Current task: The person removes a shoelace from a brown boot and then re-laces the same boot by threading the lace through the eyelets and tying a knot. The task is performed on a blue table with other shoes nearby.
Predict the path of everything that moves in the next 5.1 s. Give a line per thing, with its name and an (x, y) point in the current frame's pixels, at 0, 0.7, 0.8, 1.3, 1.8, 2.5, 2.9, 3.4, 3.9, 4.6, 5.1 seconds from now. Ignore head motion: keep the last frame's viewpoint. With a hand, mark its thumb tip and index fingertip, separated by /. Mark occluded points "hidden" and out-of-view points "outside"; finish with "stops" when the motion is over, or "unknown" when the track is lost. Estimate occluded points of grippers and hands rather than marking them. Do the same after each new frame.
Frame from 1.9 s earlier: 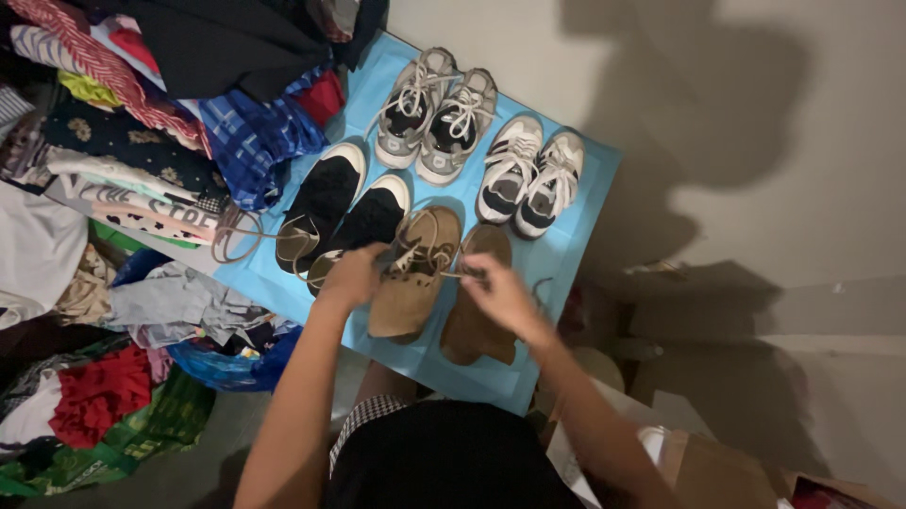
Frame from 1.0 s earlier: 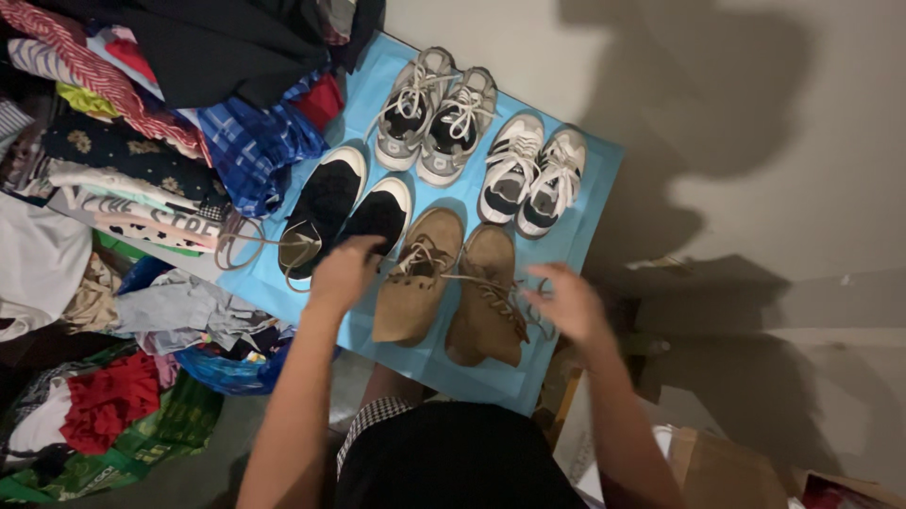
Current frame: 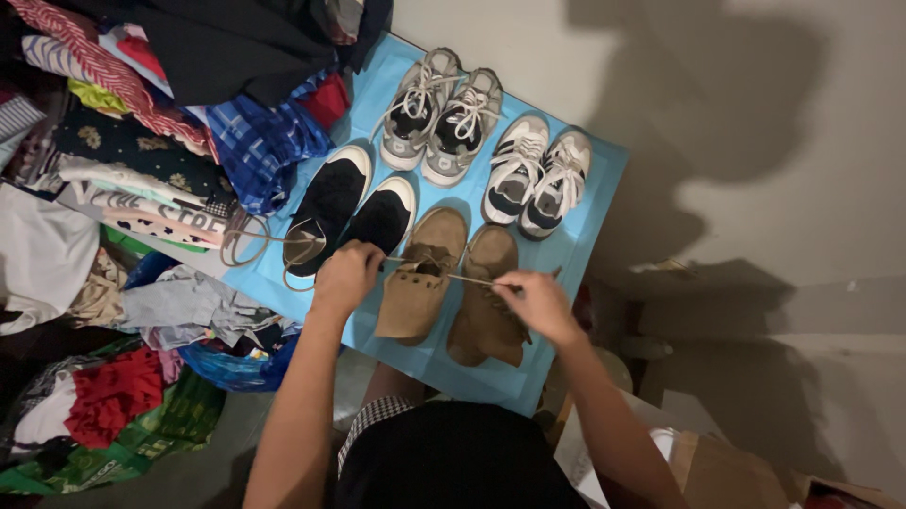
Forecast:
tan shoelace: (425, 266) (480, 233) (476, 227) (430, 255) (442, 269) (440, 263) (421, 263) (422, 260) (415, 262) (408, 262) (342, 241)
left hand: (380, 255)/(380, 255) (471, 244)/(479, 255) (444, 233)/(451, 247) (455, 292)/(456, 280) (461, 284)/(460, 249) (417, 268)/(417, 248) (406, 265)/(398, 264) (404, 261)/(398, 261) (400, 269)/(406, 267) (393, 274)/(400, 265) (271, 213)/(277, 212)
right hand: (494, 289)/(493, 285) (656, 209)/(639, 229) (670, 211)/(668, 246) (636, 192)/(598, 199) (470, 239)/(466, 270) (460, 250)/(455, 240) (428, 266)/(429, 261) (430, 277)/(434, 269) (422, 272)/(426, 268) (418, 269)/(420, 261) (399, 264)/(400, 243)

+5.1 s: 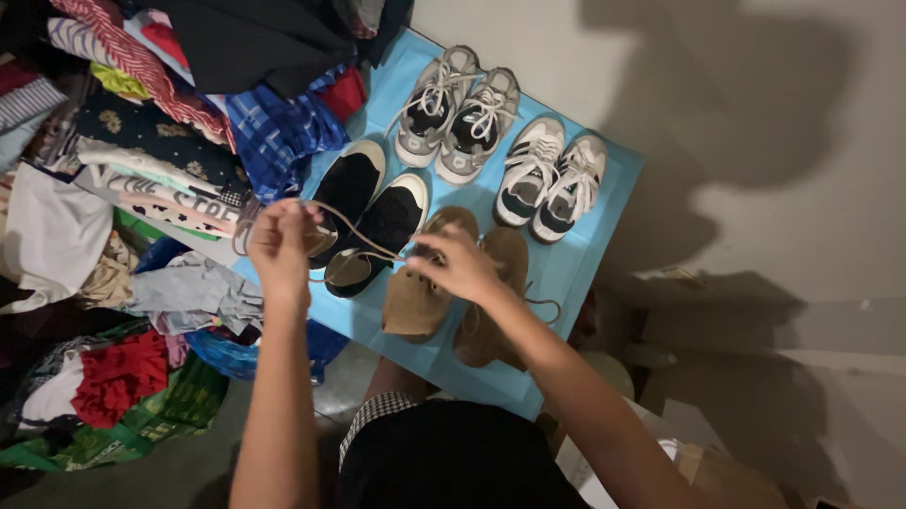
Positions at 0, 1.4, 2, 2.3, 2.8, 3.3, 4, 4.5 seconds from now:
tan shoelace: (360, 239) (339, 221) (332, 273) (324, 281) (371, 278) (390, 197) (427, 229) (439, 246)
left hand: (291, 207)/(297, 206) (357, 255)/(360, 240) (333, 284)/(346, 284) (349, 289)/(358, 322) (340, 224)/(360, 216) (317, 198)/(330, 226) (393, 229)/(394, 221) (436, 241)/(442, 229)
right hand: (415, 264)/(417, 243) (374, 238)/(381, 235) (373, 262)/(377, 248) (373, 256)/(373, 247) (411, 291)/(412, 277) (499, 190)/(501, 227) (491, 240)/(485, 237) (465, 227)/(462, 228)

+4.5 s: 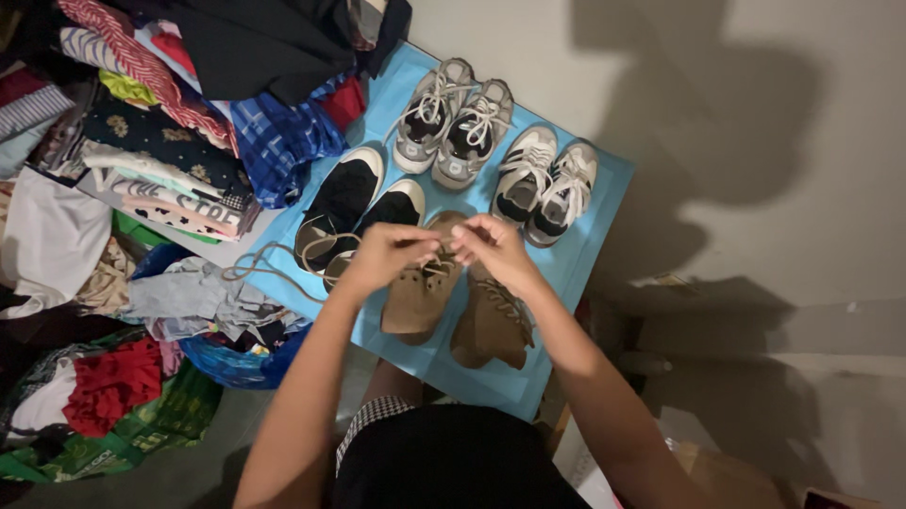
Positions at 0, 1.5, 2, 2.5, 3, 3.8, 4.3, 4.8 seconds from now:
brown boot: (423, 280) (445, 278) (445, 281) (441, 275) (445, 277) (440, 274) (436, 280) (433, 282)
tan shoelace: (436, 252) (432, 276) (445, 282) stops
left hand: (433, 247)/(439, 236) (448, 285)/(444, 282) (452, 286)/(448, 282) (422, 305)/(406, 314) (431, 313)/(415, 313) (431, 315)/(415, 317) (385, 271)/(395, 283) (397, 294)/(390, 295)
right hand: (461, 234)/(458, 235) (465, 300)/(459, 296) (462, 292)/(461, 287) (563, 265)/(565, 259) (470, 294)/(473, 289) (484, 289)/(484, 286) (522, 287)/(524, 276) (477, 294)/(478, 293)

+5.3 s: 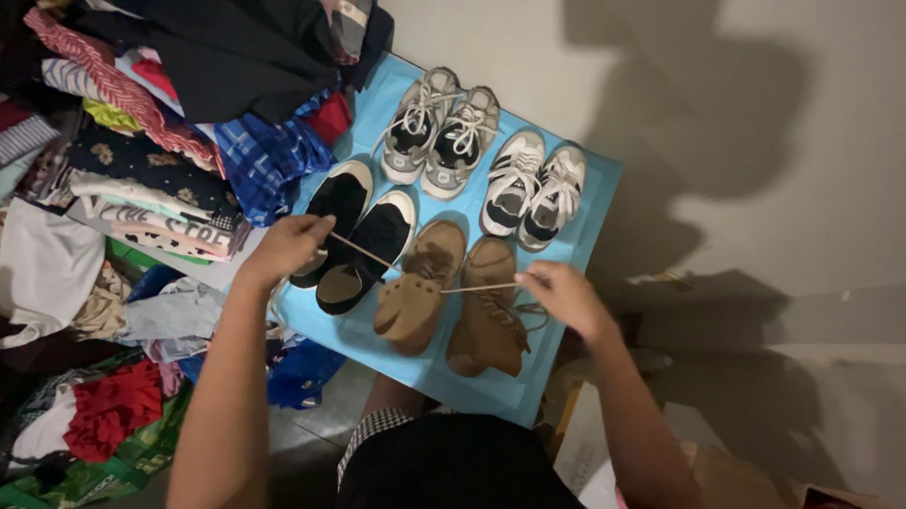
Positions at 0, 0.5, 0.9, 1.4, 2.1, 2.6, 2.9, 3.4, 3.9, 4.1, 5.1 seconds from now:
tan shoelace: (432, 279) (511, 259) (470, 220) (460, 261) (431, 275) (458, 266) (439, 265) (419, 274) (421, 275) (420, 275) (376, 263)
left hand: (329, 221)/(326, 238) (523, 280)/(520, 255) (409, 228)/(415, 252) (492, 281)/(490, 284) (456, 331)/(443, 314) (446, 276)/(452, 266) (433, 265)/(440, 256) (444, 327)/(446, 316) (403, 292)/(402, 280) (402, 290)/(402, 282) (316, 252)/(326, 255)
right hand: (519, 280)/(527, 284) (584, 215)/(594, 245) (741, 195)/(728, 229) (505, 261)/(487, 248) (597, 196)/(576, 210) (474, 244)/(480, 251) (452, 271)/(442, 254) (430, 283)/(424, 277) (430, 287)/(431, 279) (426, 281)/(432, 273) (447, 311)/(470, 298)

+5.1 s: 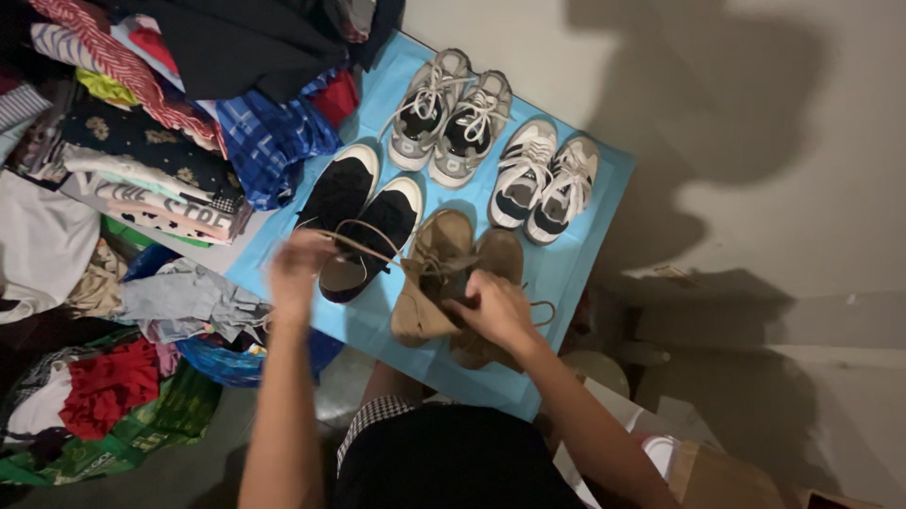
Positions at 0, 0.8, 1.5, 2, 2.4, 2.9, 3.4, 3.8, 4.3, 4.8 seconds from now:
tan shoelace: (378, 254) (368, 254) (371, 257) (353, 261) (354, 271) (370, 260) (390, 228) (407, 219) (399, 244) (405, 254)
left hand: (317, 241)/(327, 245) (287, 239)/(290, 236) (360, 259)/(362, 258) (256, 250)/(258, 252) (292, 268)/(287, 255) (357, 223)/(354, 216) (355, 183)/(366, 165) (322, 188)/(329, 175) (476, 267)/(483, 226) (427, 284)/(428, 269)
right hand: (450, 306)/(474, 293) (452, 294)/(467, 295) (451, 310)/(474, 271) (460, 314)/(481, 315) (466, 280)/(481, 268) (427, 253)/(431, 244) (418, 232)/(405, 251) (552, 253)/(545, 268) (462, 244)/(469, 238) (468, 262)/(451, 289)

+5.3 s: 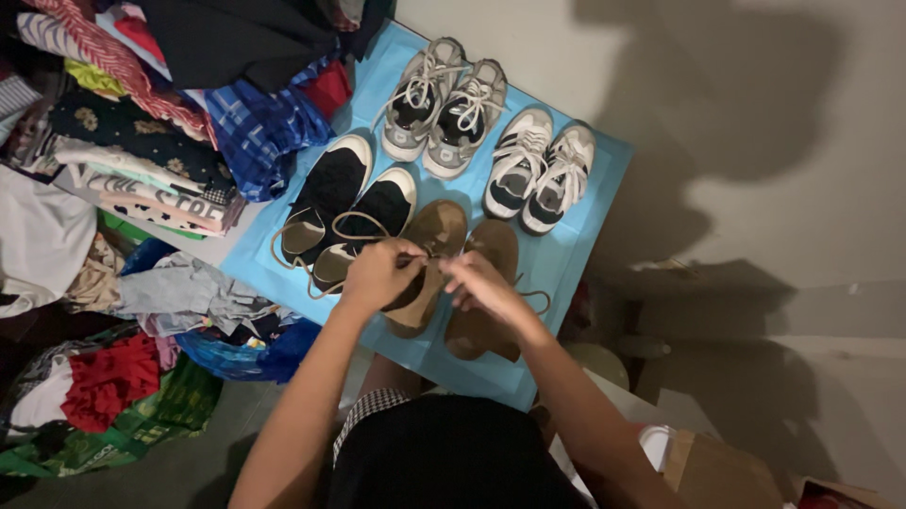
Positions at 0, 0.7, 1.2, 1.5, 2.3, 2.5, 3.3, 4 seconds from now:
tan shoelace: (408, 249) (414, 255) (424, 260) (425, 261) (450, 272) (455, 281) (464, 277) (437, 272)
left hand: (423, 263)/(423, 256) (432, 288)/(429, 282) (434, 288)/(431, 283) (435, 286)/(432, 282) (435, 302)/(425, 294) (429, 303)/(416, 302) (434, 323)/(436, 298) (393, 286)/(372, 253)
right hand: (447, 264)/(454, 270) (456, 292)/(448, 282) (461, 307)/(460, 296) (461, 309)/(460, 299) (528, 238)/(519, 240) (585, 222)/(570, 227) (585, 245)/(598, 242) (462, 282)/(466, 276)

